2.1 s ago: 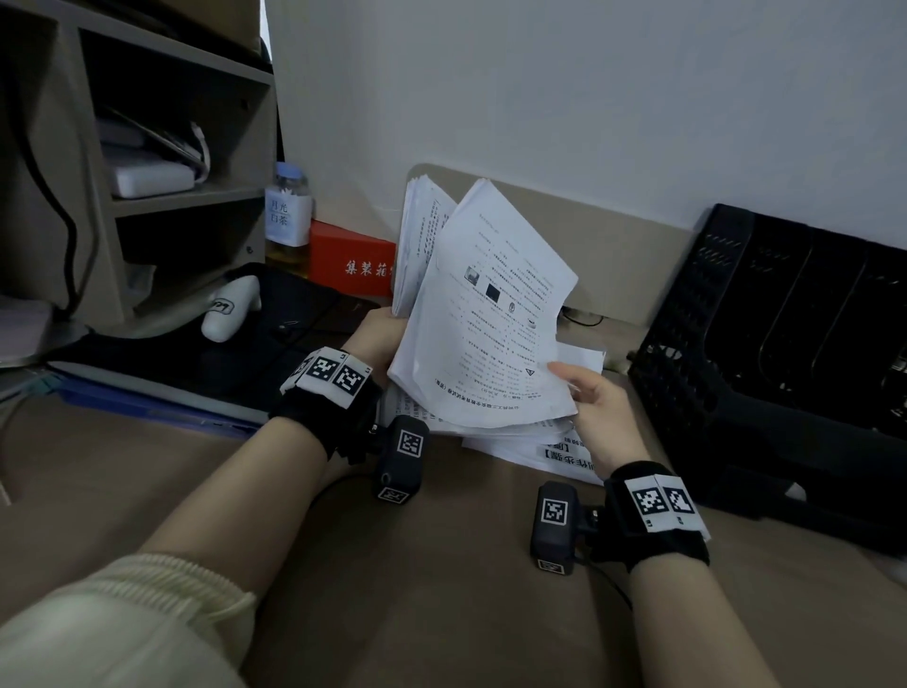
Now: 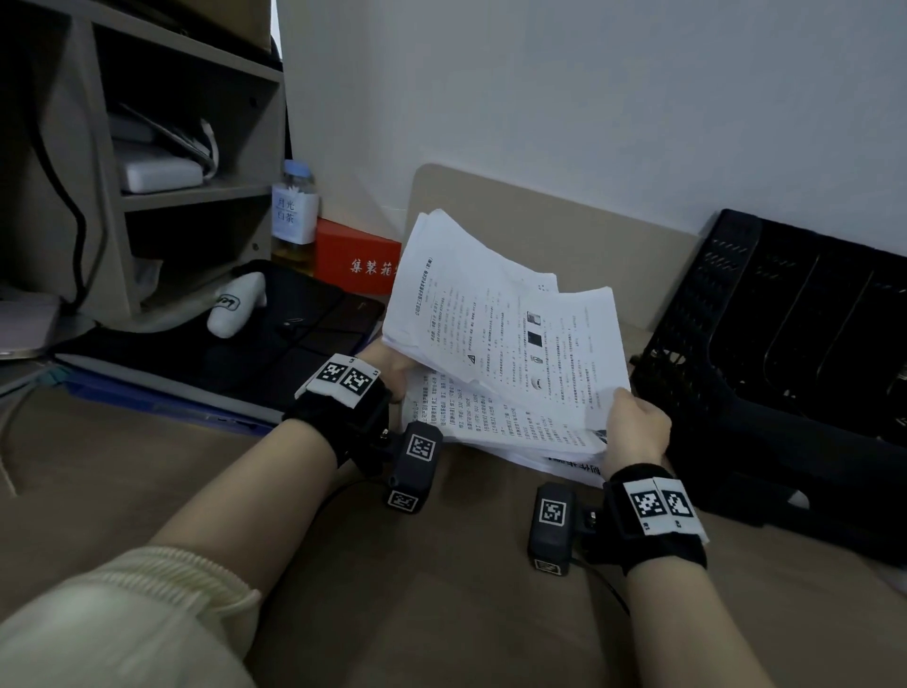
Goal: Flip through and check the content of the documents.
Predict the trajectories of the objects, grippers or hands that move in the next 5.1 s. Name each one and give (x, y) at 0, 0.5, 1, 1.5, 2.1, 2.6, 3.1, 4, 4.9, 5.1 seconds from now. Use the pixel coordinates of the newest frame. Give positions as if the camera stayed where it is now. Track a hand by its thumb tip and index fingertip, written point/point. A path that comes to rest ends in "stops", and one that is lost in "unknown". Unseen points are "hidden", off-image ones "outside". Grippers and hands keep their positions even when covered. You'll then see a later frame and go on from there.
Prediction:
thick stack of printed papers: hidden (474, 380) (439, 347) (438, 347) (416, 292) (457, 278) (484, 276) (555, 262) (554, 288) (559, 282)
stapled exam paper with small pictures: (507, 326) (513, 315) (485, 289) (478, 277) (494, 283) (486, 264) (508, 265) (576, 270) (544, 302) (551, 296)
right hand: (616, 394)/(599, 393) (630, 395)/(619, 399) (541, 374)/(534, 371) (498, 361)/(498, 386) (481, 377)/(468, 407) (559, 359)/(571, 374) (567, 368)/(578, 348) (574, 357)/(596, 339) (600, 329)/(616, 327) (624, 317)/(618, 321)

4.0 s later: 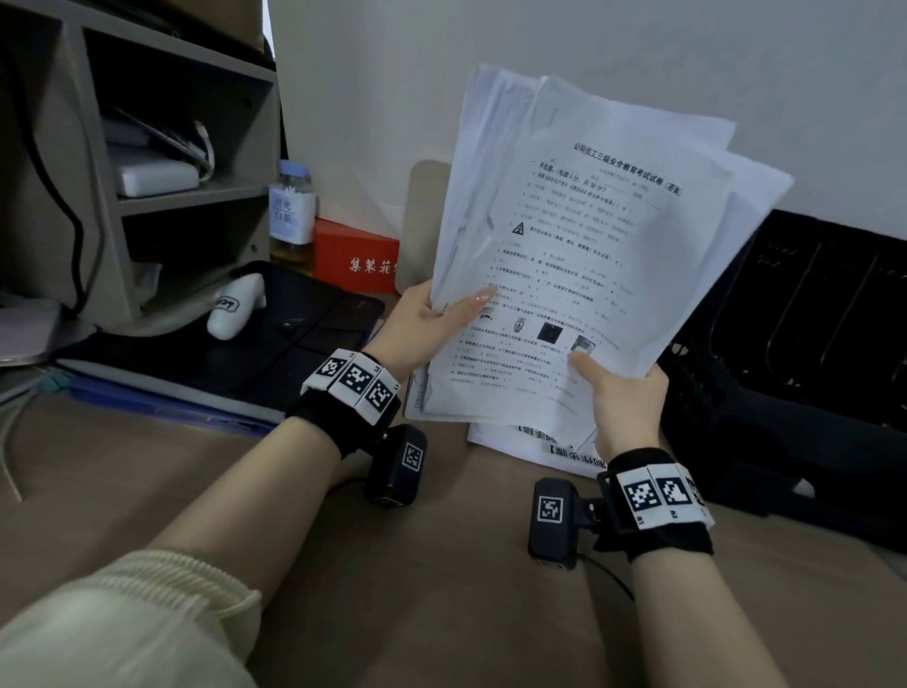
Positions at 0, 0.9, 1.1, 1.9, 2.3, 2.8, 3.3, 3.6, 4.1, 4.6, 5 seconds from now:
thick stack of printed papers: (553, 255) (553, 282) (558, 276) (544, 299) (546, 296) (546, 275) (535, 286) (507, 302) (488, 330) (483, 330) (480, 328)
stapled exam paper with small pictures: (574, 262) (543, 296) (549, 290) (542, 299) (543, 299) (546, 272) (543, 279) (520, 295) (507, 324) (497, 328) (497, 326)
stapled document with bold headings: (536, 444) (536, 444) (536, 444) (536, 444) (536, 444) (536, 444) (536, 444) (536, 444) (536, 444) (597, 400) (602, 388)
left hand: (488, 294)/(489, 283) (490, 304)/(480, 276) (494, 298)/(485, 275) (495, 344)/(489, 316) (486, 348)/(482, 333) (481, 303)/(485, 299) (483, 306)/(487, 303) (475, 319)/(472, 318) (470, 335)/(464, 337) (466, 336)/(462, 338) (462, 333)/(459, 334)
right hand: (574, 350)/(597, 332) (600, 322)/(616, 319) (624, 309)/(617, 313) (560, 349)/(562, 356) (549, 372)/(554, 366) (565, 351)/(573, 338) (575, 342)/(580, 332) (610, 368)/(609, 363) (607, 417)/(615, 418) (610, 421)/(622, 425) (601, 420)/(596, 416)

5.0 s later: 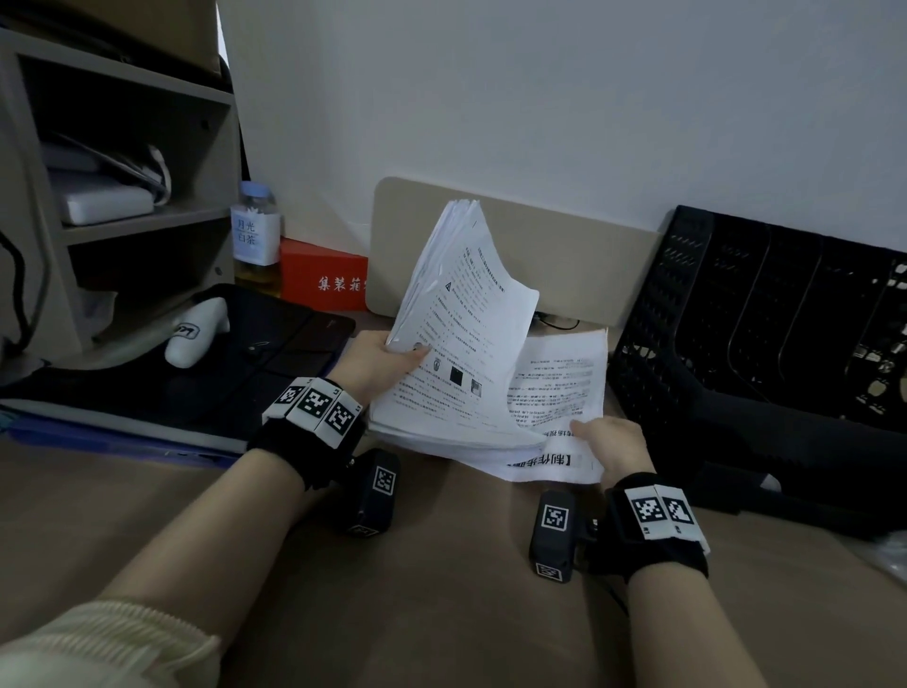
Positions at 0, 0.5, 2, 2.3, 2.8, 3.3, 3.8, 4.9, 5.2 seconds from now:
thick stack of printed papers: (448, 343) (445, 338) (420, 325) (417, 313) (415, 313) (422, 312) (419, 336) (435, 380) (434, 378)
stapled exam paper with small pictures: (465, 340) (459, 335) (425, 295) (427, 284) (420, 284) (431, 286) (421, 314) (442, 380) (439, 382)
stapled document with bold headings: (553, 404) (612, 289) (487, 356) (499, 362) (492, 356) (501, 372) (507, 393) (530, 381) (494, 369)
left hand: (431, 349)/(428, 350) (425, 344)/(419, 346) (419, 334)/(409, 338) (417, 326)/(412, 330) (424, 331)/(421, 337) (436, 329)/(432, 333) (447, 350)/(441, 351) (430, 329)/(420, 345) (433, 331)/(425, 347)
right hand: (573, 429)/(568, 424) (610, 353)/(599, 343) (487, 382)/(487, 369) (480, 390)/(470, 385) (477, 379)/(476, 371) (470, 389)/(475, 388) (468, 395)/(464, 400) (586, 425)/(577, 404) (516, 393)/(514, 375)

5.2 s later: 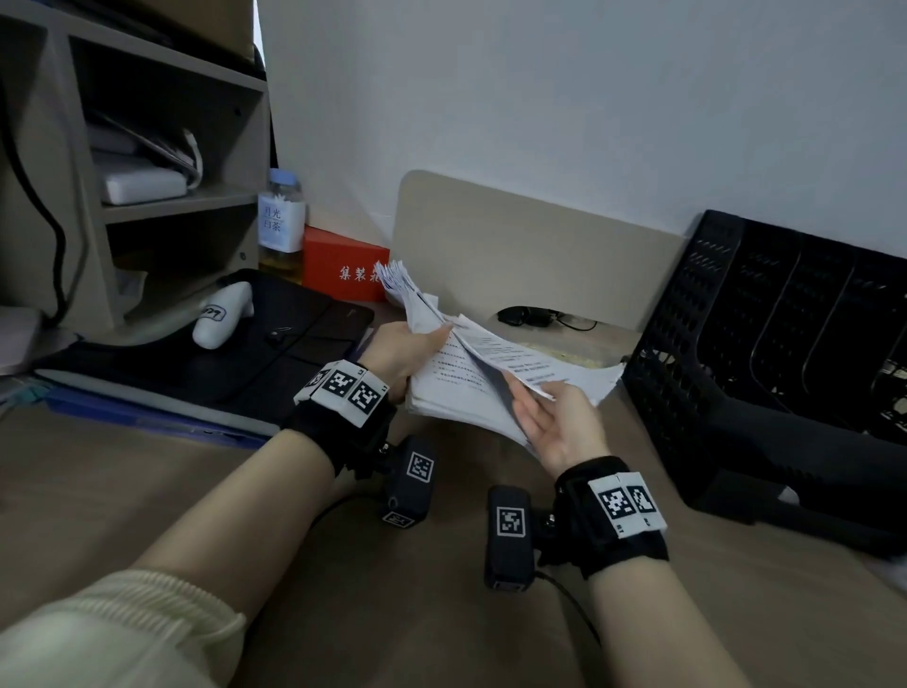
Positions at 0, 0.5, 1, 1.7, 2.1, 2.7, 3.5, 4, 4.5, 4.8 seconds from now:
thick stack of printed papers: (453, 372) (452, 367) (442, 379) (453, 383) (448, 371) (447, 344) (454, 309) (498, 278) (498, 265) (501, 260)
stapled exam paper with small pictures: (458, 376) (453, 381) (443, 397) (457, 392) (453, 385) (446, 362) hidden hidden hidden hidden
stapled document with bold headings: (524, 363) (512, 366) (475, 334) (486, 305) (482, 314) (489, 302) (496, 309) (522, 281) (509, 266) (512, 267)
left hand: (455, 325)/(445, 341) (470, 320)/(458, 342) (459, 350)/(453, 346) (462, 321)/(459, 315) (450, 306)/(450, 310) (448, 280)/(450, 280) (448, 288)/(446, 284) (455, 292)/(444, 263) (452, 296)/(433, 250) (442, 292)/(430, 245)
right hand: (535, 390)/(533, 372) (502, 380)/(488, 368) (494, 359)/(466, 377) (570, 391)/(566, 393) (557, 426)/(557, 416) (549, 411)/(536, 404) (525, 407)/(536, 385) (550, 382)/(576, 359) (545, 371)/(568, 349) (532, 389)/(541, 365)

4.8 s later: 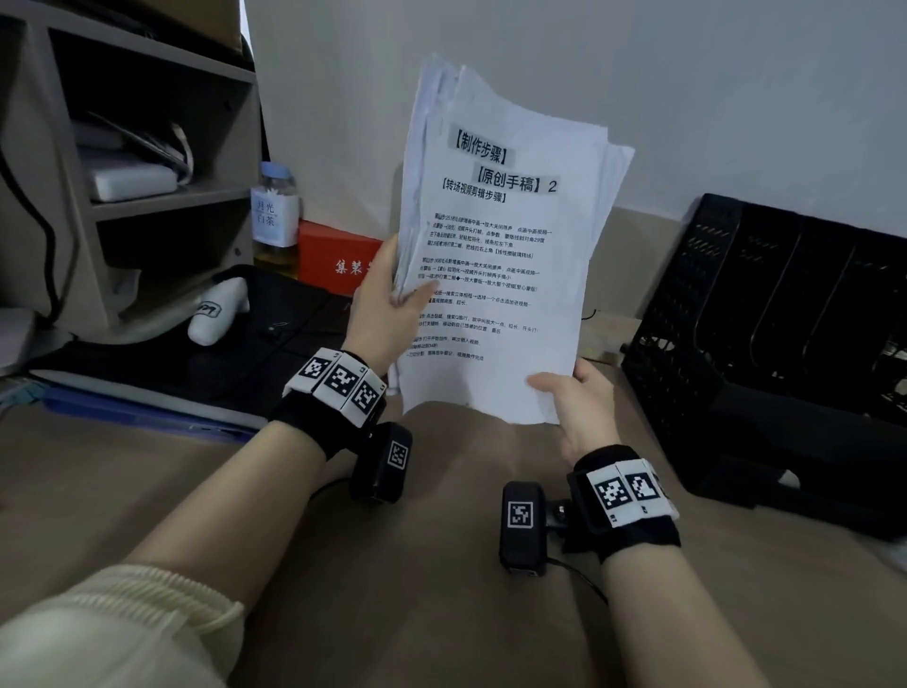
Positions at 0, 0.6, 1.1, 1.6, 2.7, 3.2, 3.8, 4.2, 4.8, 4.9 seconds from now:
thick stack of printed papers: (496, 248) (541, 256) (538, 271) (535, 290) (531, 295) stops
stapled document with bold headings: (507, 255) (544, 263) (530, 290) (529, 297) (528, 299) (525, 301) (532, 292) (526, 297) stops
left hand: (437, 282)/(424, 235) (468, 289)/(459, 263) (474, 301)/(454, 266) (479, 290)/(434, 244) (474, 320)/(415, 256) (473, 333)/(442, 286) (468, 314)/(463, 296) (474, 296)/(447, 272) (477, 287)/(444, 249) (480, 291)/(444, 250)
right hand: (530, 379)/(538, 354) (567, 352)/(580, 332) (568, 360)/(584, 339) (566, 346)/(574, 349) (541, 362)/(560, 346) (532, 373)/(543, 360) (538, 367)/(545, 359) (554, 341)/(569, 330) (618, 321)/(594, 306) (618, 322)/(593, 311)

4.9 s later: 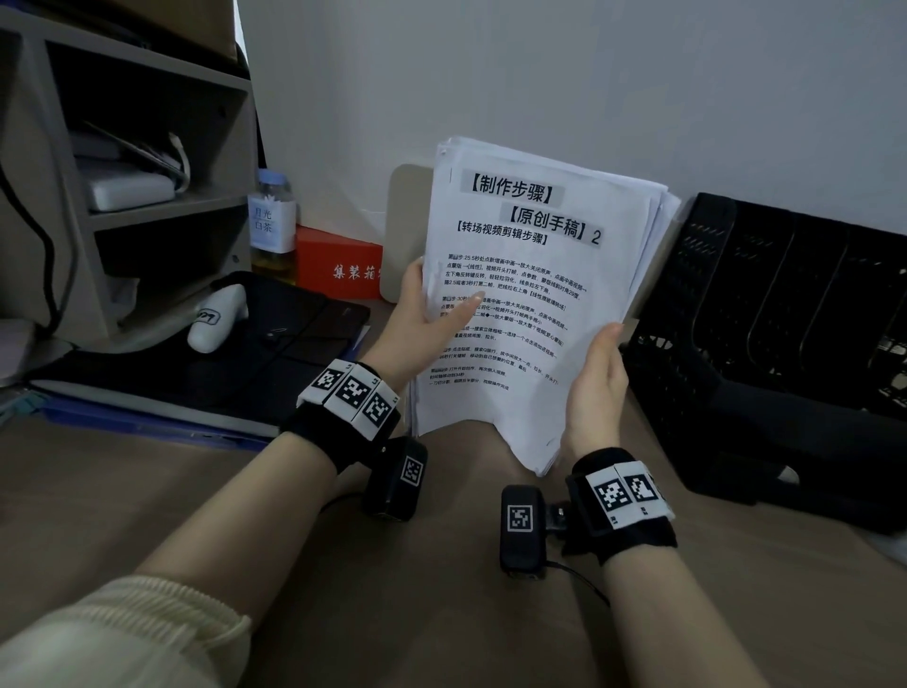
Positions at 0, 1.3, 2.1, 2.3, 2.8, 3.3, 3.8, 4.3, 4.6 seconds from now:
thick stack of printed papers: (527, 298) (516, 328) (521, 313) (514, 311) (512, 318) (513, 320) (512, 320) (468, 312) (467, 319)
stapled document with bold headings: (524, 301) (520, 325) (528, 307) (521, 308) (519, 315) (520, 317) (519, 313) (577, 280) (599, 286)
left hand: (478, 294)/(442, 254) (453, 322)/(443, 315) (448, 340)/(465, 329) (450, 338)/(460, 328) (449, 342)/(454, 331) (448, 342)/(457, 329) (448, 343)/(457, 331) (453, 318)/(465, 320) (460, 352)/(469, 330)
right hand: (615, 323)/(590, 313) (533, 390)/(543, 372) (542, 378)/(548, 358) (555, 368)/(566, 342) (564, 369)/(590, 312) (565, 369)/(585, 314) (566, 362)/(586, 328) (601, 347)/(600, 328) (613, 347)/(620, 324)

